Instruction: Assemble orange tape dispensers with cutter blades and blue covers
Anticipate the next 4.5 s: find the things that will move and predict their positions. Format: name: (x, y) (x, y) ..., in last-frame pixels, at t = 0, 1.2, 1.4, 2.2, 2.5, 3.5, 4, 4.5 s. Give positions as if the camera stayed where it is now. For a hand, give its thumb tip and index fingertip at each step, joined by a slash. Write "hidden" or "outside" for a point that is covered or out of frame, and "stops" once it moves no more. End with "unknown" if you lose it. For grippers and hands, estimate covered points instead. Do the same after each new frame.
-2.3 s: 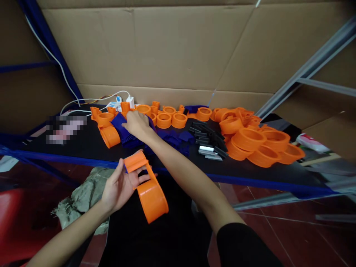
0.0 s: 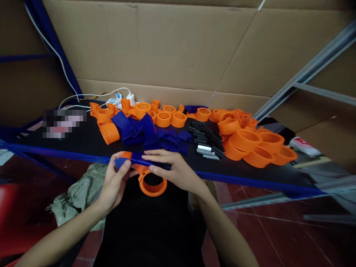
orange tape dispenser body: (148, 177) (147, 182) (153, 174) (203, 106) stops
blue plastic cover: (144, 160) (136, 164) (143, 158) (197, 99) stops
left hand: (129, 159)/(126, 154) (124, 168)/(117, 154) (125, 163)/(125, 149) (150, 170)/(162, 179) (155, 177)/(164, 185) (158, 183)/(165, 189) stops
right hand: (152, 168)/(142, 158) (147, 198)/(138, 165) (163, 163)/(151, 153) (204, 101)/(214, 97) (203, 102)/(213, 98) (204, 103)/(211, 95) (205, 99)/(208, 100) (231, 122)/(231, 117)

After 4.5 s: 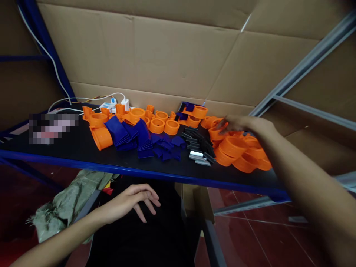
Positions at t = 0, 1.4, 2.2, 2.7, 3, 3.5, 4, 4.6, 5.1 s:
orange tape dispenser body: (233, 138) (135, 208) (130, 212) (128, 210) (129, 211) (131, 210) (135, 212) (137, 218) (133, 219)
serrated metal cutter blade: hidden hidden hidden hidden (193, 155) (194, 155) (171, 165) (148, 179) (151, 177)
left hand: (152, 192)/(159, 197) (127, 171)/(147, 165) (144, 177)/(145, 175) (143, 176)/(147, 175) (144, 176)/(148, 176) (145, 179)/(149, 176) (149, 182)/(151, 178) (152, 188)/(152, 185) (149, 183)/(155, 182)
right hand: (221, 129)/(220, 124) (152, 240)/(156, 239) (163, 145)/(163, 141) (182, 147)/(178, 145) (200, 157)/(196, 157) (199, 159)/(198, 159) (177, 165)/(178, 166) (152, 180)/(153, 181) (191, 140)/(188, 135)

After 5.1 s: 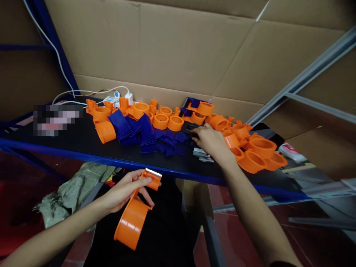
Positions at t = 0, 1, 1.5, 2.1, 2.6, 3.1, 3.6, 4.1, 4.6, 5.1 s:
orange tape dispenser body: (135, 211) (143, 204) (135, 201) (126, 203) (127, 203) (129, 200) (128, 201) (125, 201) (122, 208) (127, 203)
serrated metal cutter blade: (154, 172) (143, 163) (141, 161) (138, 160) (138, 159) (132, 156) (131, 156) (131, 156) (137, 161) (133, 158)
black plastic blade holder: (193, 132) (146, 168) (140, 166) (137, 165) (137, 164) (132, 161) (131, 160) (131, 161) (136, 166) (133, 162)
small blue side cap: hidden hidden hidden (182, 153) (176, 167) (150, 166) (147, 162) (142, 160) (149, 167) (143, 165)
left hand: (152, 178)/(157, 177) (149, 173)/(150, 168) (144, 170)/(144, 167) (139, 166)/(148, 172) (139, 166)/(150, 169) (135, 163)/(138, 161) (132, 163)/(139, 162) (133, 164)/(138, 161) (138, 167)/(145, 166) (134, 163)/(141, 168)
right hand: (195, 136)/(192, 132) (151, 171)/(147, 164) (153, 173)/(144, 172) (183, 156)/(179, 151) (179, 170)/(174, 165) (153, 169)/(145, 164) (148, 163)/(140, 154) (147, 165)/(138, 150) (154, 169)/(144, 158) (149, 171)/(144, 159)

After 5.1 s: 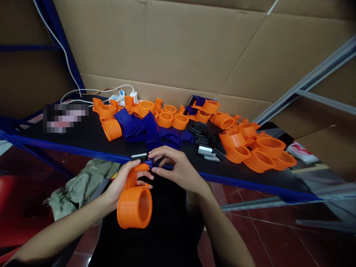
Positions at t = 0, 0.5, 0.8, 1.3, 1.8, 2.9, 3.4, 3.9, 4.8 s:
orange tape dispenser body: (134, 198) (132, 201) (132, 201) (137, 205) (139, 202) (136, 193) (142, 195) (144, 186) (143, 175)
serrated metal cutter blade: (139, 155) (139, 156) (137, 157) (137, 162) (136, 162) (131, 155) hidden hidden hidden
black plastic blade holder: (140, 159) (139, 161) (137, 162) (136, 167) (135, 168) (134, 160) hidden hidden hidden
small blue side cap: (150, 162) (149, 164) (146, 166) (146, 172) (147, 172) (144, 162) (136, 158) (128, 155) (119, 151)
blue plastic cover: hidden hidden hidden hidden hidden hidden hidden (153, 128) (143, 154)
left hand: (141, 160)/(147, 166) (144, 166)/(144, 164) (143, 167)/(142, 164) (145, 172)/(142, 165) (145, 172)/(138, 164) (132, 170)/(137, 152) (116, 148)/(146, 147) (134, 152)/(147, 152) (123, 148)/(136, 145)
right hand: (155, 168)/(150, 157) (153, 169)/(146, 160) (153, 171)/(146, 160) (156, 177)/(147, 171) (156, 178)/(148, 170) (133, 210)/(139, 192) (148, 183)/(139, 183) (155, 126)/(156, 120) (152, 168)/(152, 161)

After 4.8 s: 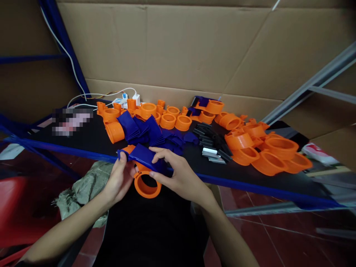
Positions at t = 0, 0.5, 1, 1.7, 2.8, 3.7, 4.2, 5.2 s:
orange tape dispenser body: (145, 178) (147, 179) (145, 182) (136, 197) (137, 204) (197, 132) (219, 97) (191, 105)
black plastic blade holder: hidden hidden hidden hidden hidden (169, 118) (199, 91) hidden
small blue side cap: (121, 154) (125, 156) (126, 169) (129, 219) (127, 227) (175, 114) hidden hidden
blue plastic cover: (145, 156) (146, 159) (147, 166) (155, 198) (153, 201) (190, 116) (210, 91) (188, 98)
left hand: (125, 151)/(138, 148) (129, 154)/(133, 152) (138, 168)/(132, 153) (145, 226)/(141, 175) (144, 230)/(145, 182) (146, 171)/(153, 156) (153, 172)/(163, 179) (158, 179)/(166, 183)
right hand: (154, 171)/(154, 164) (156, 172)/(156, 164) (152, 182)/(155, 169) (151, 188)/(154, 176) (152, 197)/(158, 180) (206, 120)/(204, 112) (224, 87)/(226, 86) (199, 99)/(199, 97)

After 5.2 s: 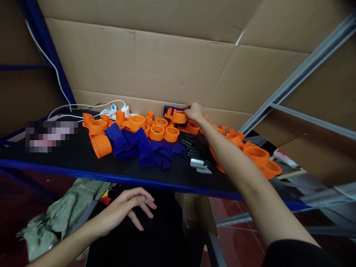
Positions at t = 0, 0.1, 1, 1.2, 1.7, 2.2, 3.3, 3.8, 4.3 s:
orange tape dispenser body: (178, 116) (175, 117) hidden hidden hidden (169, 117) stops
orange tape dispenser body: (171, 133) (171, 133) (172, 119) (176, 121) (185, 111) (134, 210) (132, 220) (135, 223) (139, 224)
serrated metal cutter blade: hidden hidden hidden hidden hidden hidden (194, 163) (167, 171) (150, 181)
left hand: (146, 195)/(154, 199) (146, 196)/(154, 199) (147, 198)/(154, 202) (147, 198)/(154, 203) (144, 194)/(156, 195) (133, 180)/(144, 179) (139, 182)/(143, 175) (143, 187)/(146, 178) (145, 188)/(146, 180)
right hand: (185, 112)/(184, 109) (182, 113)/(182, 110) (173, 123)/(172, 123) (179, 114)/(174, 114) (200, 101)/(195, 107) (138, 266)/(142, 250) (199, 165)/(199, 167) (173, 172)/(171, 172) (156, 180)/(154, 183)

